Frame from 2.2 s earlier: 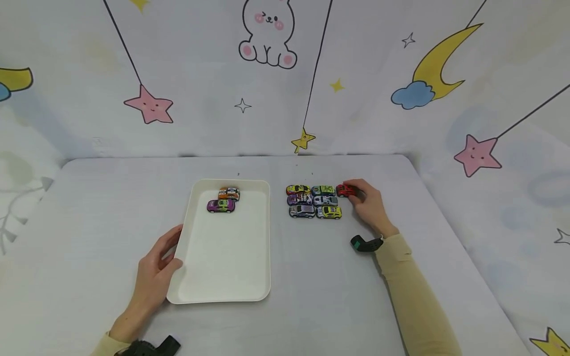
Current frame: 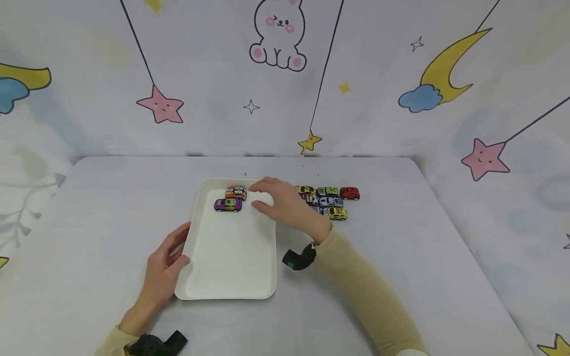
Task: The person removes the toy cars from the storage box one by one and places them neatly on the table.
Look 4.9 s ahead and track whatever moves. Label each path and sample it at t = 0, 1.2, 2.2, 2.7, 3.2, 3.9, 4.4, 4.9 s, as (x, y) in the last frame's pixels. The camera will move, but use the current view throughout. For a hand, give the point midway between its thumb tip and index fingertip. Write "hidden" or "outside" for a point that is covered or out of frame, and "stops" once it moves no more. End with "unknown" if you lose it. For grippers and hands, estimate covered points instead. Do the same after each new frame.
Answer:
purple and green toy car: (228, 205) (241, 208) (252, 214) (254, 214) (261, 217) (301, 212) (331, 204) (353, 199)
right hand: (252, 198) (240, 209) (253, 213) (255, 215) (263, 221) (302, 215) (333, 206) (356, 199)

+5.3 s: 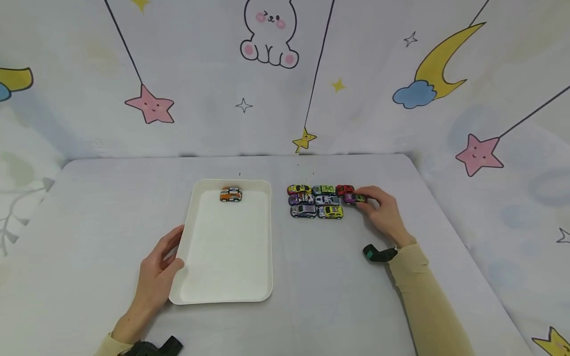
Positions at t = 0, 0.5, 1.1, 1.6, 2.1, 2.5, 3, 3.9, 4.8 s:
orange and white toy car: (231, 194) (231, 194) (231, 194) (231, 194) (231, 194) (231, 194) (231, 194) (235, 202) (247, 214)
right hand: (358, 199) (358, 201) (357, 201) (358, 200) (365, 193) (337, 184) (251, 194) (235, 203) (245, 217)

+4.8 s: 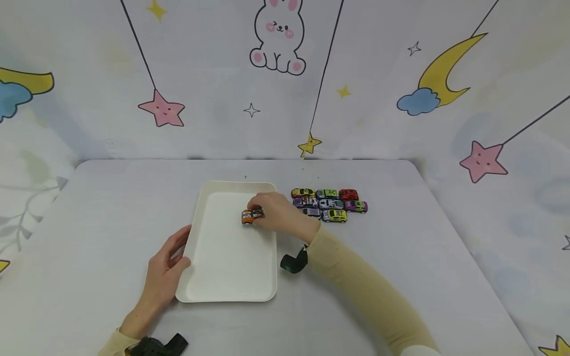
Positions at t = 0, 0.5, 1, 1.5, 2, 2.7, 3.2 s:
orange and white toy car: (253, 216) (259, 224) (281, 220) (299, 219) (343, 214) (360, 218) (358, 218)
right hand: (251, 218) (258, 225) (280, 223) (299, 221) (345, 216) (362, 219) (362, 219)

